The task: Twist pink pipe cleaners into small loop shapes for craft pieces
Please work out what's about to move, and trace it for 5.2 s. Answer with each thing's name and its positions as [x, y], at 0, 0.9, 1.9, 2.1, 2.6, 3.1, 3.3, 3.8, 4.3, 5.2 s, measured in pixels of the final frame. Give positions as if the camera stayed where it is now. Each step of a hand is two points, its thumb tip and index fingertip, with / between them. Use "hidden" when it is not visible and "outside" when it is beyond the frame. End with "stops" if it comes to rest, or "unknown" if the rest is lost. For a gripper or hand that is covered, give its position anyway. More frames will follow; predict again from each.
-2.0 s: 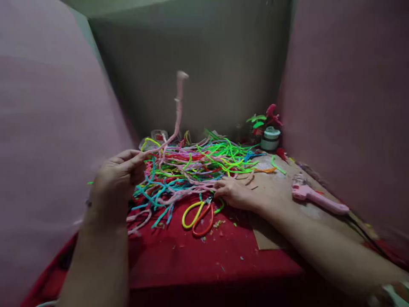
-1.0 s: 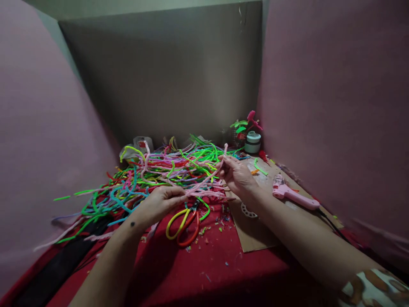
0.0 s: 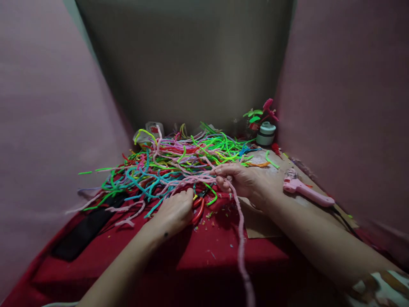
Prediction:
pink pipe cleaner: [240, 211] [232, 207] [230, 212] [230, 212] [230, 214] [230, 214] [230, 213] stops
scissors with red and yellow handles: [197, 205] [179, 208] [187, 204] [187, 204] [188, 206] [189, 206] [179, 201] [182, 207] [183, 208] [177, 213]
left hand: [189, 204]/[191, 204] [178, 211]/[185, 199] [174, 209]/[182, 193] [175, 209]/[181, 196] [177, 210]/[183, 201] [177, 211]/[183, 210] [170, 208]/[176, 202] [169, 212]/[181, 195] [172, 211]/[182, 199] [175, 211]/[184, 207]
right hand: [216, 173]/[213, 173] [210, 176]/[216, 179] [207, 179]/[211, 182] [208, 178]/[212, 182] [205, 183]/[214, 189] [204, 182]/[214, 188] [205, 180]/[212, 185] [207, 180]/[212, 184] [208, 188]/[213, 189] [211, 175]/[220, 178]

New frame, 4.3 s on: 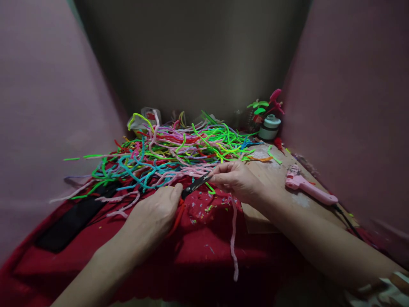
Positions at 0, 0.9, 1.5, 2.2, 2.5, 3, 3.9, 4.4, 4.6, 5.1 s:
pink pipe cleaner: [235, 208] [235, 206] [230, 208] [223, 215] [223, 216] [225, 204] [225, 208] [223, 211] [219, 216] [221, 209]
scissors with red and yellow handles: [181, 200] [175, 206] [190, 196] stops
left hand: [169, 203]/[180, 190] [172, 203]/[181, 200] [212, 173]/[215, 168] [206, 151]/[205, 152] [201, 149]/[200, 151] [209, 163]/[207, 168] [210, 165]/[207, 169] [201, 155]/[197, 158] [202, 158]/[195, 160] [204, 159]/[203, 160]
right hand: [211, 181]/[215, 182] [214, 167]/[223, 170] [213, 167]/[218, 172] [205, 174]/[208, 177] [205, 174]/[202, 175] [209, 169]/[209, 172] [211, 169]/[217, 175] [204, 175]/[207, 183] [202, 180]/[208, 186] [210, 170]/[210, 176]

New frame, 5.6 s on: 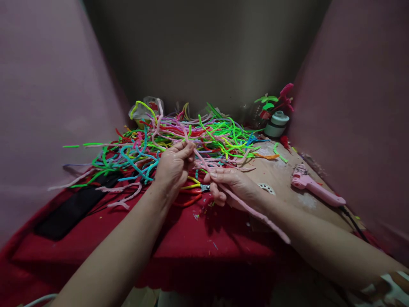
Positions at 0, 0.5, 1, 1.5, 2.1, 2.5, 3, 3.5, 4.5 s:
pink pipe cleaner: [224, 188] [223, 155] [223, 159] [225, 162] [220, 164] [220, 163] [222, 163] [228, 152] [216, 156]
left hand: [199, 145]/[192, 147] [183, 138]/[199, 141] [183, 139]/[201, 141] [223, 166]/[218, 167] [224, 169]/[221, 172] [221, 168]/[221, 166] [226, 168]/[223, 173] [215, 162]/[218, 146] [210, 151]/[214, 155]
right hand: [211, 176]/[207, 182] [225, 157]/[219, 163] [224, 160]/[219, 159] [222, 160]/[221, 162] [224, 161]/[226, 160] [224, 159]/[228, 160] [225, 158]/[231, 162] [233, 149]/[235, 150] [218, 164]/[214, 169]

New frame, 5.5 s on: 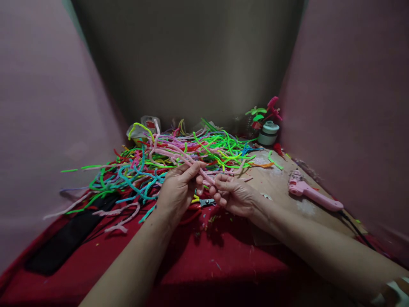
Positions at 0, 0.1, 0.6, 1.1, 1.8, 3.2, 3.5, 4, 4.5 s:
pink pipe cleaner: [201, 171] [201, 171] [204, 173] [204, 175] [210, 174] [213, 182] [218, 171] [225, 166] [217, 167]
left hand: [204, 165]/[207, 166] [204, 165]/[207, 167] [212, 172]/[206, 183] [211, 174]/[205, 182] [215, 179]/[213, 181] [217, 185]/[214, 188] [220, 175]/[214, 182] [224, 170]/[217, 178] [217, 169]/[212, 175]
right hand: [214, 182]/[215, 183] [213, 183]/[217, 183] [209, 186]/[210, 193] [210, 185]/[217, 199] [212, 180]/[217, 189] [220, 185]/[220, 192] [227, 172]/[224, 180] [226, 175]/[226, 184] [221, 172]/[224, 184]

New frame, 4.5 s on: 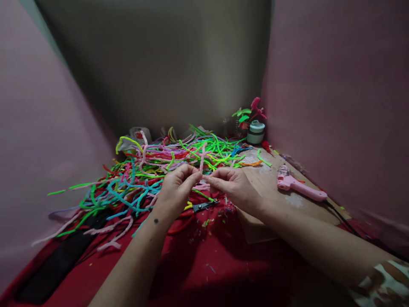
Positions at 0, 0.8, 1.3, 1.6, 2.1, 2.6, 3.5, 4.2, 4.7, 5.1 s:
pink pipe cleaner: [202, 173] [201, 181] [202, 183] [203, 184] [206, 184] [204, 184] [201, 191] [217, 182] [220, 173] [214, 181]
left hand: [202, 175]/[199, 181] [200, 180]/[200, 188] [206, 179]/[203, 188] [201, 179]/[201, 185] [206, 179]/[206, 181] [205, 178]/[205, 184] [201, 177]/[196, 184] [213, 191]/[219, 187] [216, 197]/[228, 197] [206, 186]/[210, 184]
right hand: [205, 178]/[211, 189] [204, 183]/[203, 189] [204, 183]/[206, 190] [201, 186]/[206, 192] [201, 190]/[207, 196] [201, 187]/[206, 197] unknown

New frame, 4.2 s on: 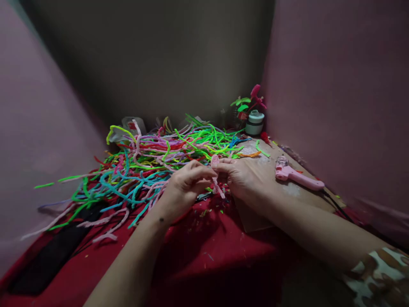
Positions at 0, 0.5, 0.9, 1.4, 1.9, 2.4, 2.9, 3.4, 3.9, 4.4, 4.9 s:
pink pipe cleaner: [215, 172] [218, 164] [212, 171] [212, 171] [212, 169] [215, 171] [208, 168] [209, 171] [212, 171] [211, 174] [209, 174]
left hand: [211, 182]/[217, 177] [214, 188]/[226, 188] [203, 176]/[208, 174] [207, 180]/[205, 184] [205, 185]/[210, 180] [208, 181]/[213, 168] [208, 174]/[203, 177] [213, 179]/[207, 180] [206, 184]/[214, 181] [208, 191]/[211, 191] [211, 187]/[212, 183]
right hand: [212, 167]/[217, 169] [215, 167]/[220, 169] [214, 171]/[220, 174] [211, 174]/[211, 175] [208, 173]/[208, 175] [208, 172]/[213, 179] [209, 171]/[208, 175] [208, 173]/[207, 172] [213, 171]/[213, 169] stops

